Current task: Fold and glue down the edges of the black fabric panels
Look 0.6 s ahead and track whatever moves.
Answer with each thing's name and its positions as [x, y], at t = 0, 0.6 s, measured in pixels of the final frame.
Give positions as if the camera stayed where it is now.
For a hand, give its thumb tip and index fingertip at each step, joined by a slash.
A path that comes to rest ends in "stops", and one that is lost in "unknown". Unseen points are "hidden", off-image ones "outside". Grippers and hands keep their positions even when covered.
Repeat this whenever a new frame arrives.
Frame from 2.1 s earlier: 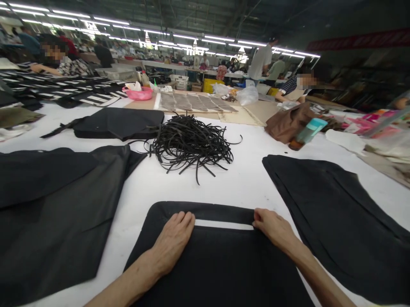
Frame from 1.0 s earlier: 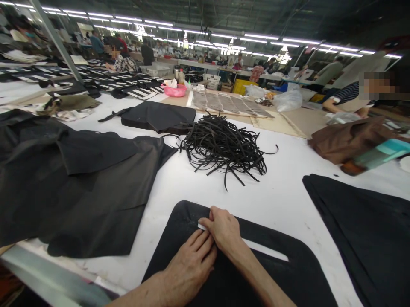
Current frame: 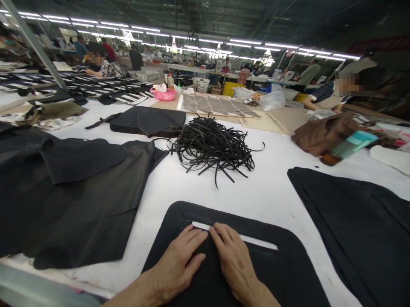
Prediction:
left hand: [199, 255]/[209, 236] [184, 237]/[199, 224]

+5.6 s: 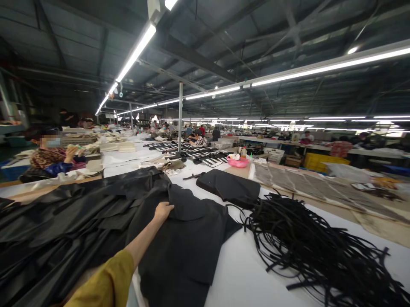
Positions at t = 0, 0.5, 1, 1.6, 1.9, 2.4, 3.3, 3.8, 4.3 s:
black fabric panel with narrow slit: [187, 206] [193, 204] [186, 208] [173, 200] [189, 191] [202, 194] [279, 204] hidden hidden
large black fabric panel: [183, 256] [183, 256] [183, 256] [179, 242] [192, 239] [203, 246] [204, 264] [195, 259] [195, 259]
left hand: [176, 198]/[175, 200] [181, 189]/[181, 189] [184, 204]/[182, 209] [167, 209]/[167, 200] [167, 214]/[159, 198] [180, 209]/[179, 199] [173, 215]/[169, 216] outside unknown

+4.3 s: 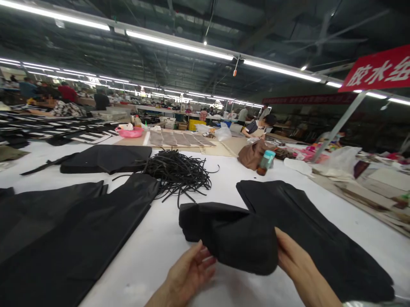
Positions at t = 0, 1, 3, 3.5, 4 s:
black fabric panel with narrow slit: [231, 237] [217, 254] [195, 222] [198, 228] [189, 256]
left hand: [201, 242]/[204, 248] [191, 221]/[198, 228] unknown
right hand: [261, 223]/[260, 226] [255, 268]/[254, 256] [211, 217]/[216, 230] [235, 216]/[239, 228] [247, 225]/[250, 237]

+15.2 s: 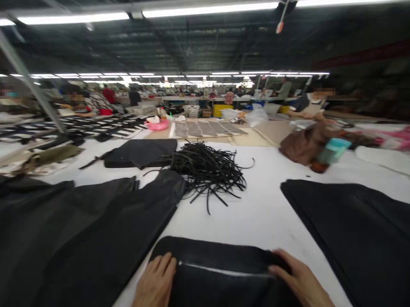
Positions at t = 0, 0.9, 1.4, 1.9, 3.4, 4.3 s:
black fabric panel with narrow slit: [218, 286] outside [221, 284] [216, 267] outside outside
thin black strip: hidden hidden [209, 198] [208, 198] [215, 276] [224, 277]

